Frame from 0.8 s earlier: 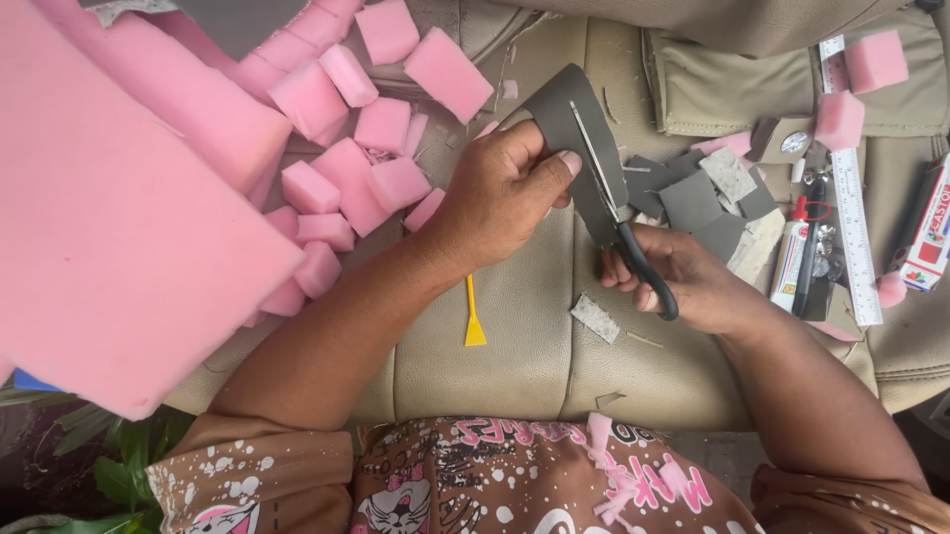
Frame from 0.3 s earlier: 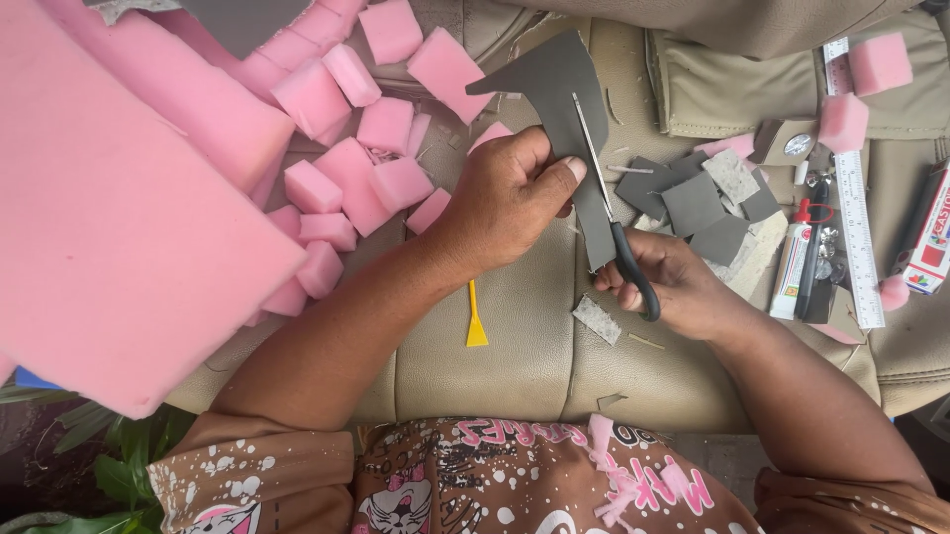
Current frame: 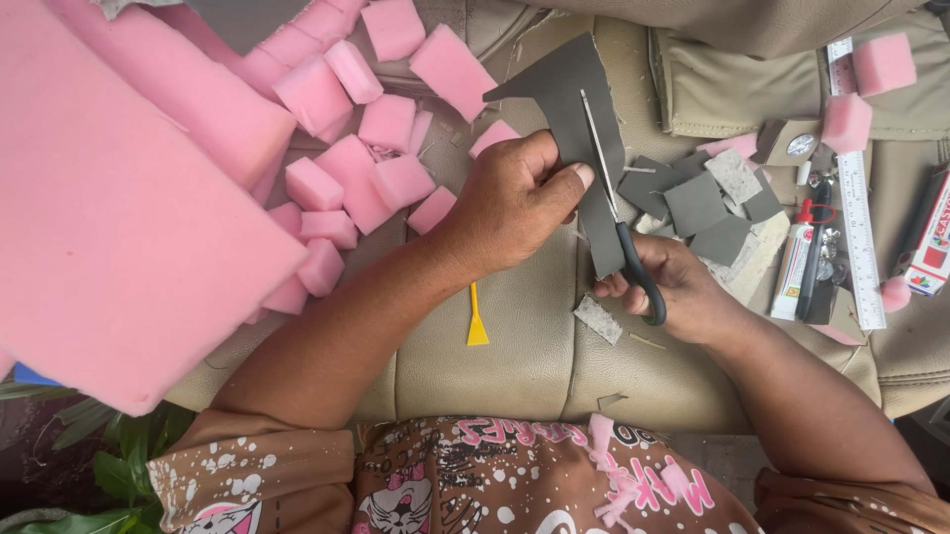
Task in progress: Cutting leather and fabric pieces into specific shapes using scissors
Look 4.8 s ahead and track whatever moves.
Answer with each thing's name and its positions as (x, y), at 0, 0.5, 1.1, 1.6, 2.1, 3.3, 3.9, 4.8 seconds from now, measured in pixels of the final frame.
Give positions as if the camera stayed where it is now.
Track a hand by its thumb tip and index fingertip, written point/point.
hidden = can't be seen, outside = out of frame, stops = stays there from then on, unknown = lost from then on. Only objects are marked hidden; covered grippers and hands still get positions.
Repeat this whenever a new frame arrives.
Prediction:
large grey leather piece: (580, 113) (589, 127) (582, 126) (582, 124) (594, 148) (591, 158) (586, 160) (595, 184)
left hand: (569, 168)/(566, 188) (579, 189)/(567, 209) (565, 143)/(558, 169) (568, 157)/(556, 188) (585, 177)/(566, 205) (575, 176)/(574, 199) (571, 157)/(571, 169) (582, 162)/(579, 180)
right hand: (626, 297)/(617, 290) (639, 303)/(616, 287) (618, 293)/(612, 283) (612, 304)/(608, 290) (626, 306)/(608, 283) (613, 314)/(606, 291) (613, 302)/(610, 279) (620, 302)/(617, 289)

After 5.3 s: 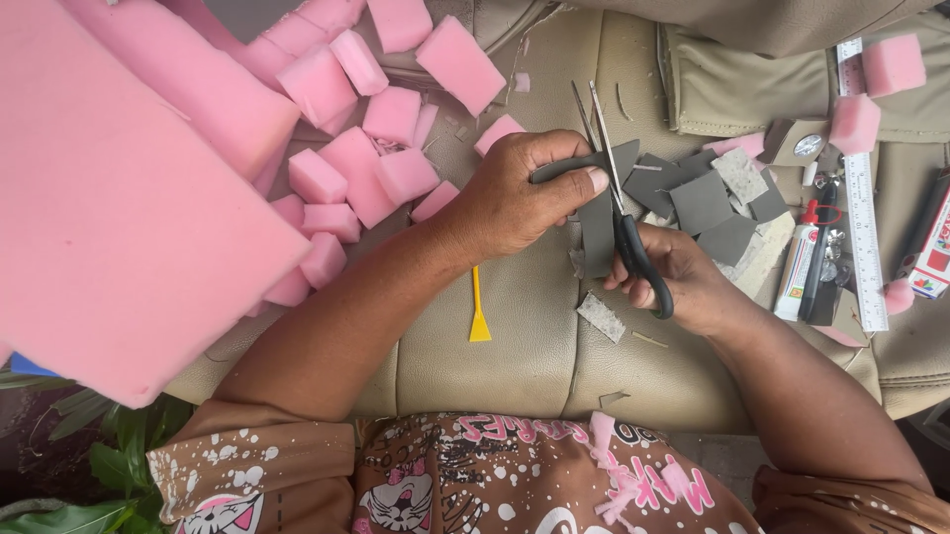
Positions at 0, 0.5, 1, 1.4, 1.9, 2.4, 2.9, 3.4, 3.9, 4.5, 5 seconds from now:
black-handled scissors: (620, 212) (620, 211) (683, 156) (745, 217) (743, 198) (623, 215) (617, 215) stops
large grey leather piece: (595, 196) (593, 203) (597, 187) (623, 200) (641, 223) (582, 126) (600, 157) (597, 157) (601, 169) (598, 177) (602, 195)
left hand: (594, 178)/(587, 192) (600, 182)/(596, 195) (599, 165)/(602, 172) (623, 185)/(625, 168) (647, 234)/(679, 171) (576, 119)/(552, 138) (587, 148)/(578, 159) (580, 151)/(568, 175) (587, 168)/(583, 181) (580, 159)/(578, 177) (587, 172)/(583, 193)
right hand: (626, 292)/(618, 282) (625, 294)/(617, 283) (701, 221)/(643, 243) (626, 258)/(648, 214) (646, 272)/(643, 243) (616, 294)/(613, 272) (602, 288)/(605, 278) (595, 280)/(612, 273) (595, 284)/(610, 278) (594, 286)/(612, 283) (597, 293)/(609, 279)

